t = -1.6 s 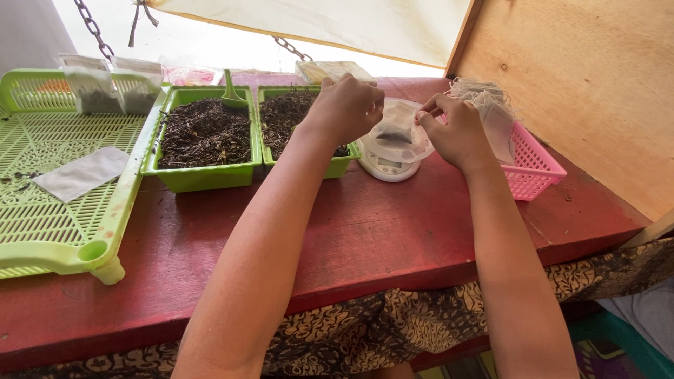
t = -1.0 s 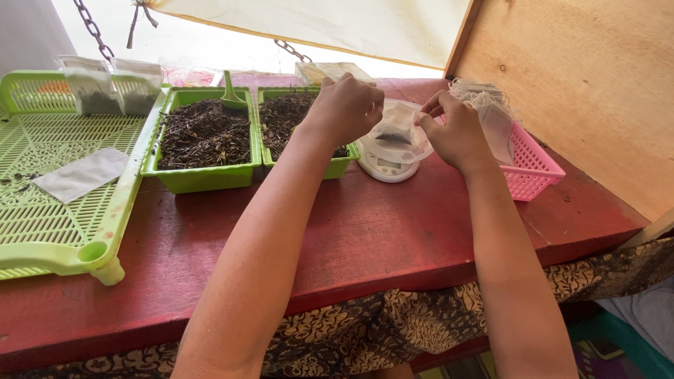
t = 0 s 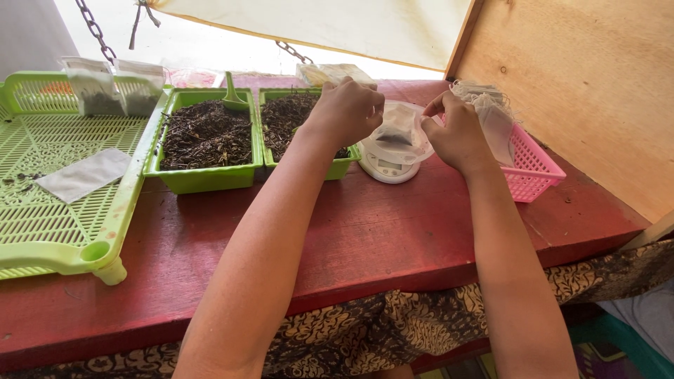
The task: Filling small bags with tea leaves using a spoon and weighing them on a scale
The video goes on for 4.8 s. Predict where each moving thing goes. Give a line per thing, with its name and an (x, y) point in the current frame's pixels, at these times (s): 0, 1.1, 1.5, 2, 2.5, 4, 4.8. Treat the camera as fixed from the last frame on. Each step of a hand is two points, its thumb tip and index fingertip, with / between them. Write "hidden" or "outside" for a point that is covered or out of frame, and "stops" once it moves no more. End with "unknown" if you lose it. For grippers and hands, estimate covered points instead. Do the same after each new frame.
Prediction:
filled white tea bag: (395, 131) (396, 129) (395, 125) (404, 91) (414, 82) (137, 39) (26, 80)
left hand: (381, 110)/(376, 115) (388, 112)/(380, 120) (389, 110)/(384, 116) (398, 107)/(387, 83) (412, 87)/(407, 87) (118, 23)/(110, 9) outside
right hand: (423, 121)/(426, 116) (415, 109)/(413, 128) (412, 107)/(418, 139) (415, 105)/(414, 93) (422, 93)/(442, 78) (147, 23)/(160, 32) (66, 88)/(72, 95)

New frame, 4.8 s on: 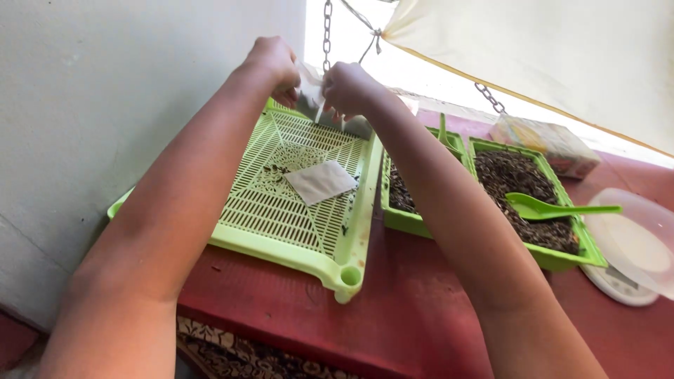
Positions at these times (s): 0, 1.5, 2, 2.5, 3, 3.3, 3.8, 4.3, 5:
left hand: (292, 84)/(295, 85) (295, 113)/(298, 109) (302, 119)/(303, 104) (303, 117)/(301, 122) (297, 116)/(298, 111) (296, 107)/(300, 111) (300, 118)/(294, 113) (305, 119)/(293, 98) (317, 96)/(295, 83)
right hand: (327, 104)/(328, 109) (331, 76)/(336, 62) (380, 77)/(383, 65) (470, 81)/(469, 72) (459, 107)/(458, 104) (455, 111)/(455, 108) (454, 115)/(454, 113) (455, 119)/(455, 116) (486, 118)/(484, 117)

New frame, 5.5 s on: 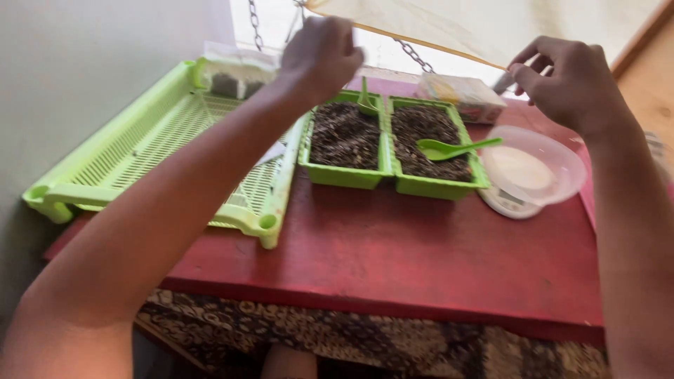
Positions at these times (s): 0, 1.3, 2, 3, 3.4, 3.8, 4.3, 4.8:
empty white tea bag: hidden hidden outside outside (517, 63) (443, 98) (444, 122) (444, 125)
left hand: (348, 49)/(345, 59) (645, 147)/(647, 143) (649, 139)/(655, 147) (665, 130)/(644, 134) (498, 67)/(506, 55) (450, 101)/(443, 93) (458, 157)/(454, 99) (459, 154)/(453, 97)
right hand: (514, 71)/(510, 76) (630, 205)/(637, 196) outside (656, 160)/outside (496, 85)/(523, 57) (459, 104)/(474, 95) (468, 122)/(452, 113) (462, 139)/(453, 133)

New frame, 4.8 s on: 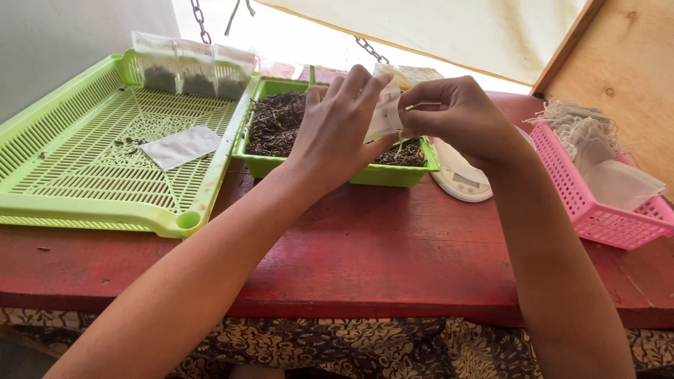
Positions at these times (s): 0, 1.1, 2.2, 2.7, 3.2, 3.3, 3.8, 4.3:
empty white tea bag: (383, 108) (386, 121) (357, 102) (353, 98) (320, 69) (321, 71) (329, 83) (336, 91)
green plastic spoon: hidden hidden (397, 126) (400, 88) (371, 108) (371, 112) (375, 109) (377, 103)
left hand: (403, 140)/(390, 76) (408, 143)/(388, 101) (378, 100)/(350, 86) (378, 103)/(347, 84) (346, 64)/(325, 53) (346, 66)/(323, 53) (352, 78)/(323, 61) (355, 84)/(336, 83)
right hand: (403, 122)/(394, 116) (395, 126)/(389, 114) (416, 121)/(423, 112) (435, 100)/(424, 73) (408, 95)/(388, 100) (409, 98)/(390, 105) (411, 97)/(395, 101) (410, 98)/(394, 95)

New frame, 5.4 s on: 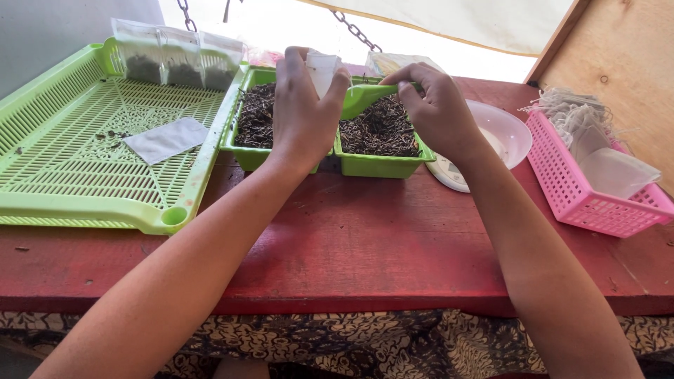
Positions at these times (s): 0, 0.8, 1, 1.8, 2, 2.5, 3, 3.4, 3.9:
green plastic spoon: (365, 96) (365, 100) (364, 102) (366, 97) (364, 99) (365, 93) (363, 98) (371, 82) (365, 92)

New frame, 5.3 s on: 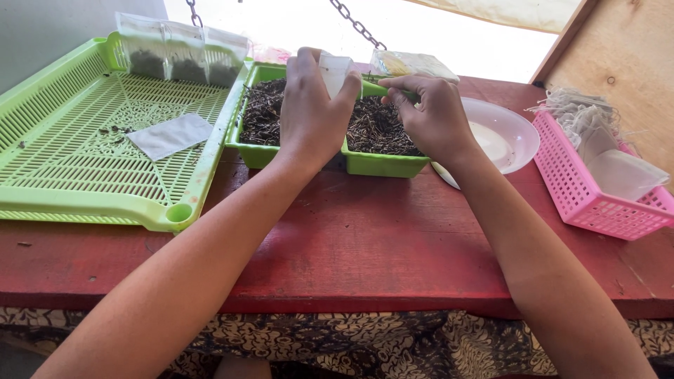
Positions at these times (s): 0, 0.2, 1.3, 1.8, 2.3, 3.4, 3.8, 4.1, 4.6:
green plastic spoon: (373, 88) (373, 89) (379, 83) (377, 89) (378, 80) (373, 79) (372, 79) (368, 83) (372, 74)
right hand: (388, 92)/(378, 82) (389, 94)/(380, 83) (401, 82)/(388, 77) (401, 83)/(386, 83) (399, 81)/(388, 73) (384, 77)/(380, 73) (383, 76)/(378, 75) (374, 82)/(370, 78) (381, 71)/(377, 62)

